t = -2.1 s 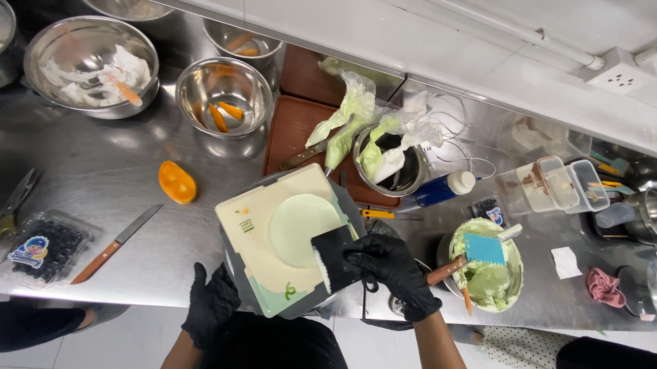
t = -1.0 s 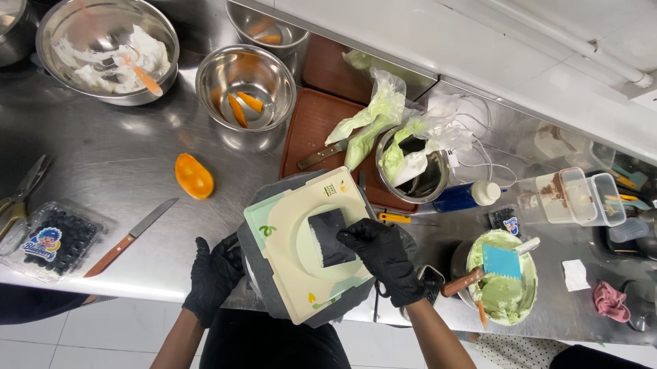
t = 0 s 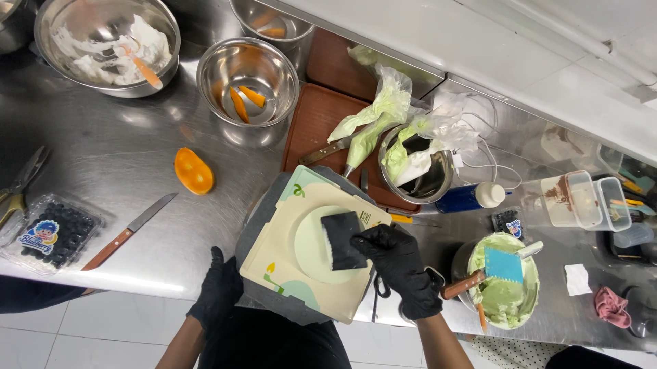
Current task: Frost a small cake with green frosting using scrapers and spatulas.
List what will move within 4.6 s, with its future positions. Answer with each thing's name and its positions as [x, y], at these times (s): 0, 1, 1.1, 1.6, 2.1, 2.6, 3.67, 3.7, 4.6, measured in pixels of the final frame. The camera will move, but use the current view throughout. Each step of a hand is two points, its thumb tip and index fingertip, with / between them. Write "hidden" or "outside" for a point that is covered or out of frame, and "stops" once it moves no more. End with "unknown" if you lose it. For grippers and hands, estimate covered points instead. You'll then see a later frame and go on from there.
black flexible scraper: [343, 241] [314, 247] [321, 242] [308, 250] [327, 240] [324, 235] [319, 246] [314, 249] [313, 245]
right hand: [353, 246]/[356, 243] [325, 250]/[330, 249] [332, 244]/[337, 245] [322, 252]/[328, 251] [338, 244]/[343, 244] [336, 239]/[340, 241] [335, 247]/[340, 246] [330, 249]/[335, 248] [326, 247]/[332, 247]

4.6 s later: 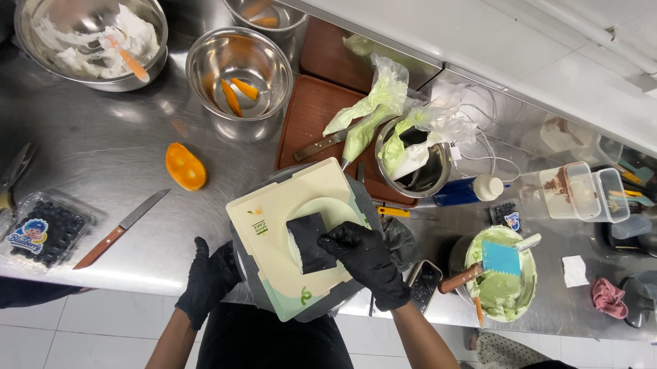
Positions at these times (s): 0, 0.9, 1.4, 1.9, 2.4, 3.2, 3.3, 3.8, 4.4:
black flexible scraper: [310, 243] [334, 236] [313, 246] [317, 252] [344, 236] [345, 235] [333, 243] [318, 249] [311, 255]
left hand: [198, 237]/[245, 242] [190, 235]/[240, 240] [201, 240]/[245, 248] [218, 246]/[255, 261] [197, 240]/[244, 248] [195, 243]/[242, 250] [207, 247]/[248, 258] [191, 237]/[240, 242] [212, 243]/[251, 254]
right hand: [323, 245]/[329, 245] [345, 239]/[350, 240] [325, 249]/[331, 248] [332, 254]/[337, 252] [350, 242]/[355, 241] [351, 240]/[355, 237] [345, 246]/[349, 244] [330, 253]/[334, 250] [325, 257]/[330, 255]

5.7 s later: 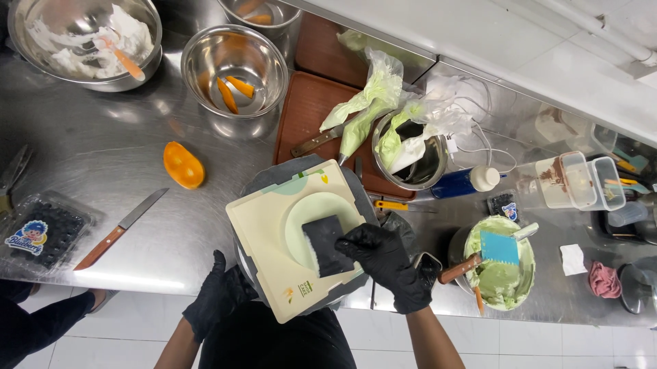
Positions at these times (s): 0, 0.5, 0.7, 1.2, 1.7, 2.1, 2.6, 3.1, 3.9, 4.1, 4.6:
black flexible scraper: [326, 246] [327, 237] [329, 236] [301, 238] [336, 228] [328, 271] [328, 267] [336, 261] [344, 256] [343, 256] [346, 249]
left hand: [214, 249]/[255, 262] [190, 236]/[241, 241] [199, 239]/[242, 248] [198, 238]/[237, 251] [195, 240]/[237, 246] [201, 238]/[246, 244] [203, 241]/[246, 245] [190, 234]/[238, 226] [192, 227]/[241, 223] [205, 230]/[245, 241] [200, 239]/[241, 239]
right hand: [340, 247]/[344, 245] [339, 240]/[344, 240] [340, 239]/[344, 238] [313, 240]/[318, 239] [344, 233]/[348, 233] [342, 271]/[346, 271] [339, 271]/[343, 272] [348, 263]/[352, 266] [356, 258]/[361, 261] [355, 258]/[361, 261] [359, 252]/[363, 253]

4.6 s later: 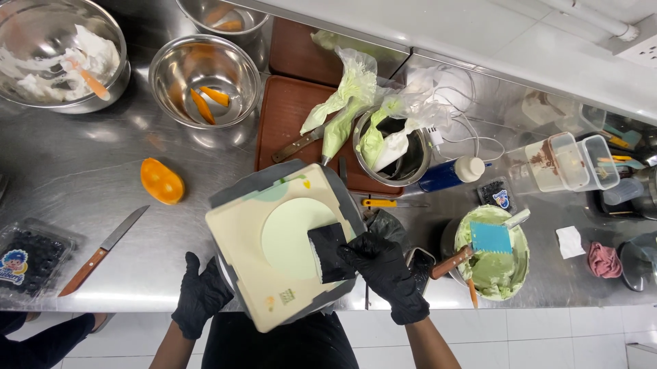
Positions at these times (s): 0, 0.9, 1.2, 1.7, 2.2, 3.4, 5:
black flexible scraper: [331, 252] [495, 234] [483, 239] stops
green frosted cake on square board: [293, 242] [275, 229] [275, 229] [284, 228] [302, 203] [309, 222] [285, 237]
gray cloth: [386, 227] [386, 227] [386, 227] [386, 227] [386, 227] [386, 227] [396, 260]
left hand: [188, 253]/[231, 249] [183, 251]/[206, 251] [189, 286]/[202, 285] [227, 294]/[222, 290] [238, 257]/[239, 272] [211, 256]/[228, 251] [339, 353]/[334, 315]
right hand: [344, 254]/[348, 254] [509, 248]/[504, 249] [478, 262]/[473, 264] [362, 272]/[358, 271] [390, 250]/[378, 250] [386, 333]/[381, 338] [413, 269]/[421, 260]

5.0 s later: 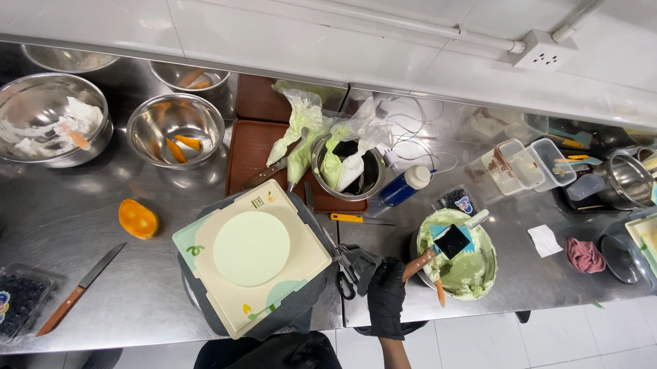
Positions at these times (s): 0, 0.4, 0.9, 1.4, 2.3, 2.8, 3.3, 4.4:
green frosted cake on square board: [251, 252] [251, 252] [251, 252] [251, 252] [251, 252] [251, 252] [251, 252] [267, 256]
gray cloth: [362, 266] [340, 323] [325, 313] [338, 326] [387, 330] [349, 312] [365, 331] [332, 276]
green-handled metal spatula: [309, 197] [309, 197] [310, 199] [383, 328] outside outside [390, 364] hidden
left hand: [312, 361]/[307, 326] [344, 337]/[343, 311] [333, 325]/[330, 315] [350, 325]/[348, 324] [403, 368]/[408, 351] outside/[395, 350] [365, 320]/[377, 322] [266, 333]/[274, 324]
right hand: [378, 273]/[384, 263] [351, 292]/[349, 293] [323, 232]/[319, 227] [393, 356]/[386, 344] outside outside outside [342, 299]/[340, 274]

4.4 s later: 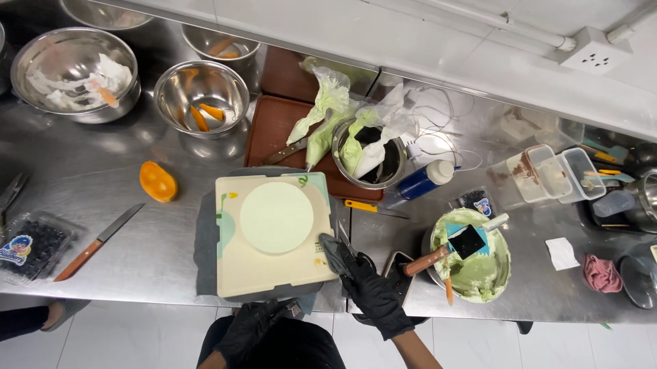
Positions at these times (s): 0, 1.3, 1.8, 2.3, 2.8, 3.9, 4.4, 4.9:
gray cloth: [337, 256] [322, 286] [328, 281] [324, 291] [324, 286] [321, 297] [337, 278] [348, 310]
left hand: [267, 302]/[275, 295] [278, 303]/[284, 295] [280, 295]/[287, 294] [283, 293]/[292, 296] [285, 294]/[292, 290] [281, 291]/[288, 290] [267, 289]/[275, 290] [269, 291]/[277, 291]
right hand: [345, 279]/[346, 254] [331, 318]/[335, 297] [326, 318]/[331, 293] [327, 322]/[333, 309] [334, 315]/[340, 301] [337, 317]/[337, 291] [353, 290]/[341, 286] [349, 296]/[344, 284]

